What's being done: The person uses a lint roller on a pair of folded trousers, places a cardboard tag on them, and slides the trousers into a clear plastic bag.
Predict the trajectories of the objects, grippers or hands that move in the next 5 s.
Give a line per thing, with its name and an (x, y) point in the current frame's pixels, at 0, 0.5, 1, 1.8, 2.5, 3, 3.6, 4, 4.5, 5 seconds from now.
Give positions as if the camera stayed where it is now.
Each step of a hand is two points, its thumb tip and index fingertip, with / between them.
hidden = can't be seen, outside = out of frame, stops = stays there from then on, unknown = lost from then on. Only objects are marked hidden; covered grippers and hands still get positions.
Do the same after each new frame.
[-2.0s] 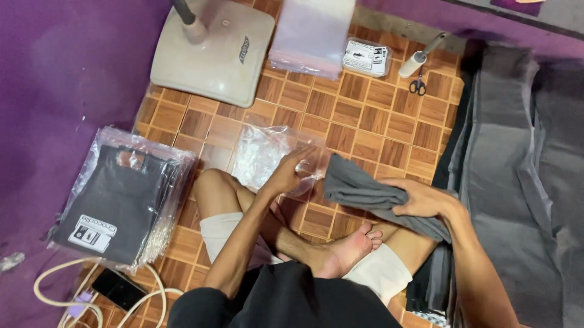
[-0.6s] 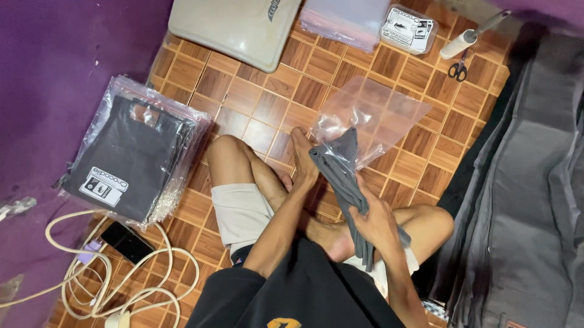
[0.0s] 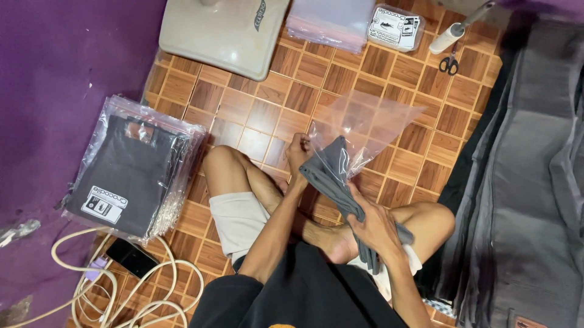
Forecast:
folded grey trousers: (349, 196) (373, 187) (361, 154) (347, 148) (351, 175) (350, 196) (343, 197) (329, 195) (334, 188) (349, 180)
clear plastic bag: (363, 130) (355, 125) (311, 103) (291, 105) (299, 123) (302, 147) (313, 157) (312, 146) (326, 160) (337, 160)
left hand: (311, 148)/(311, 141) (321, 171)/(319, 145) (329, 176)/(335, 154) (330, 157)/(328, 144) (324, 164)/(327, 157) (337, 189)/(346, 175) (317, 208)/(312, 197) (296, 168)/(302, 171) (328, 189)/(324, 186) (356, 198)/(361, 183)
right hand: (354, 218)/(349, 185) (372, 205)/(379, 176) (355, 170)/(383, 125) (362, 162)/(379, 167) (373, 211)/(373, 203) (370, 231)/(371, 218) (357, 222)/(351, 219) (352, 226)/(349, 223) (338, 214)/(340, 212) (359, 214)/(371, 209)

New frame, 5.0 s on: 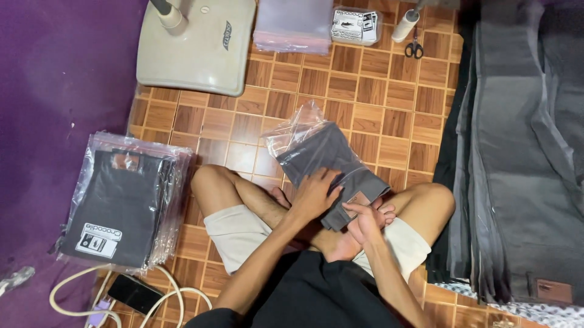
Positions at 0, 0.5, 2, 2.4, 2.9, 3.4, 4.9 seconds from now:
folded grey trousers: (330, 173) (331, 160) (323, 146) (324, 158) (321, 155) (326, 147) (313, 128)
clear plastic bag: (315, 155) (326, 157) (324, 146) (327, 157) (323, 155) (328, 147) (316, 126)
left hand: (339, 187)/(341, 173) (362, 200)/(359, 194) (272, 153)/(270, 153) (295, 178)/(287, 175) (284, 162)/(272, 158) (288, 162)/(281, 156) (320, 147)/(313, 129)
right hand: (346, 204)/(357, 197) (358, 187)/(357, 188) (357, 173)/(364, 177) (372, 173)/(374, 166) (367, 185)/(369, 181) (376, 168)/(374, 163) (368, 36)/(369, 35)

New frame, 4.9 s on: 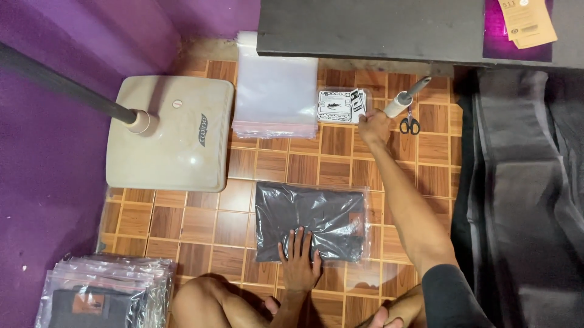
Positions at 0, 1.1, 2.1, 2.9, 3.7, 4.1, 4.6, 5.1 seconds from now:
folded grey trousers: (309, 222) (309, 222) (309, 222) (309, 222) (309, 222) (320, 220) (321, 231) (321, 228)
clear plastic bag: (312, 222) (312, 222) (312, 222) (311, 224) (310, 219) (321, 219) (322, 232) (321, 229)
narrow black-and-white tag: (358, 104) (331, 227) (331, 227) (406, 227) (328, 230) (329, 241) (310, 248) (313, 248)
white Crocodile brand card: (335, 106) (336, 104) (341, 260) (393, 241) (304, 244) (306, 233) stops
left hand: (318, 253)/(309, 232) (318, 250)/(309, 230) (316, 256)/(311, 238) (369, 255)/(360, 241) (364, 270)/(357, 253) (322, 297)/(332, 285) (288, 288)/(274, 264) (291, 285)/(284, 271)
right hand: (363, 119)/(364, 118) (344, 111)/(356, 108) (347, 255)/(347, 245) (410, 250)/(406, 249) (360, 239)/(365, 230) (367, 268)/(372, 256) (342, 312)/(357, 268) (344, 291)/(356, 269)

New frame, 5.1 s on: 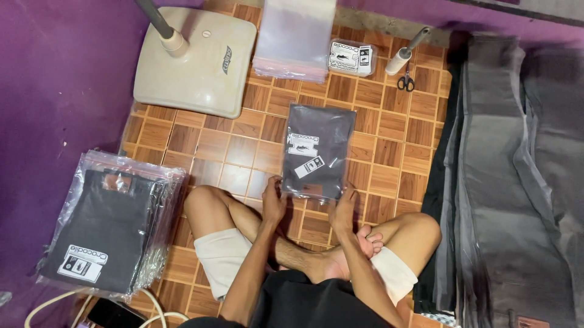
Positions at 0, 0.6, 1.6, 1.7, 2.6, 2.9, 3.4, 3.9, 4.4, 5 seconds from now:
folded grey trousers: (318, 151) (322, 154) (335, 141) (329, 144) stops
clear plastic bag: (318, 153) (322, 156) (337, 145) (331, 146) stops
narrow black-and-white tag: (309, 167) (314, 168) (318, 114) (314, 112) stops
white Crocodile brand card: (303, 145) (307, 148) (318, 121) (316, 124) stops
left hand: (288, 191)/(283, 179) (286, 191)/(290, 183) (298, 180)/(295, 174) (301, 191)/(295, 185) (293, 199)/(295, 192) (297, 201)/(295, 193) (297, 199)/(299, 193) (298, 199)/(298, 193) (298, 196)/(293, 188) (300, 196)/(291, 188)
right hand: (332, 202)/(344, 183) (349, 203)/(350, 185) (385, 180)/(384, 167) (367, 187)/(369, 175) (314, 193)/(316, 199) (309, 198)/(312, 199) (307, 198)/(310, 198) (307, 197)/(311, 198) (305, 195)/(306, 199) (304, 195)/(305, 198)

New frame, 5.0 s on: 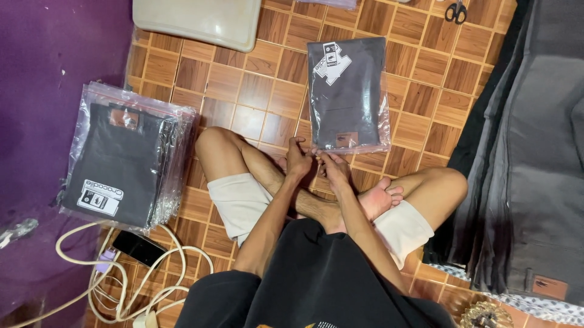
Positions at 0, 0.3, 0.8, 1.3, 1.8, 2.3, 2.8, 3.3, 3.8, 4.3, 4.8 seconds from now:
clear plastic bag: (348, 97) (347, 97) (347, 98) (347, 100) (348, 100) (348, 100) (349, 100) (348, 101) (346, 102) (347, 100) (350, 109)
narrow black-and-white tag: (330, 55) (330, 55) (329, 58) (330, 59) (331, 59) (331, 58) (332, 59) (330, 61) (330, 62) (331, 59) (327, 72)
white Crocodile brand card: (332, 67) (332, 68) (331, 70) (332, 72) (333, 72) (333, 71) (333, 72) (332, 74) (331, 74) (332, 72) (329, 85)
left hand: (313, 152)/(304, 142) (313, 152)/(300, 142) (315, 151)/(304, 140) (312, 152)/(300, 142) (313, 152)/(304, 145) (313, 153)/(306, 143) (314, 153)/(305, 143) (316, 154)/(310, 142) (317, 152)/(308, 139) (304, 159)/(317, 149) (329, 148)/(331, 150)
right hand: (318, 151)/(319, 154) (319, 151)/(319, 156) (319, 153)/(318, 161) (325, 152)/(326, 159) (323, 150)/(326, 159) (325, 151)/(326, 158) (321, 151)/(323, 156) (324, 153)/(324, 157) (327, 152)/(328, 159) (324, 150)/(329, 158) (343, 147)/(350, 157)

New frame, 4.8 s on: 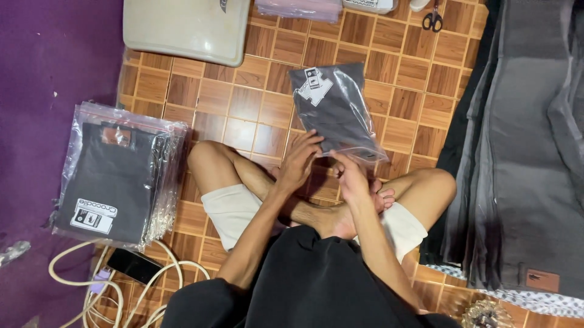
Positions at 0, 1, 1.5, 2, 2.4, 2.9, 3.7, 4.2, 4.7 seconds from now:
folded grey trousers: (334, 109) (342, 158) (315, 168) (330, 166) (343, 168) (275, 143) (373, 195) (365, 177) (355, 181)
clear plastic bag: (337, 113) (350, 154) (323, 165) (334, 164) (343, 164) (278, 139) (376, 191) (370, 175) (361, 177)
left hand: (318, 152)/(320, 154) (326, 149)/(323, 155) (323, 152)/(320, 162) (302, 155)/(305, 167) (291, 152)/(294, 161) (238, 112)/(237, 118) (345, 148)/(341, 150) (342, 150)/(339, 147) (330, 147)/(330, 145)
right hand: (332, 151)/(339, 159) (329, 151)/(331, 151) (343, 153)/(347, 156) (359, 153)/(361, 155) (383, 159)/(386, 161) (446, 166)/(441, 182) (372, 167)/(369, 164) (356, 155)/(352, 149) (342, 149)/(341, 148)

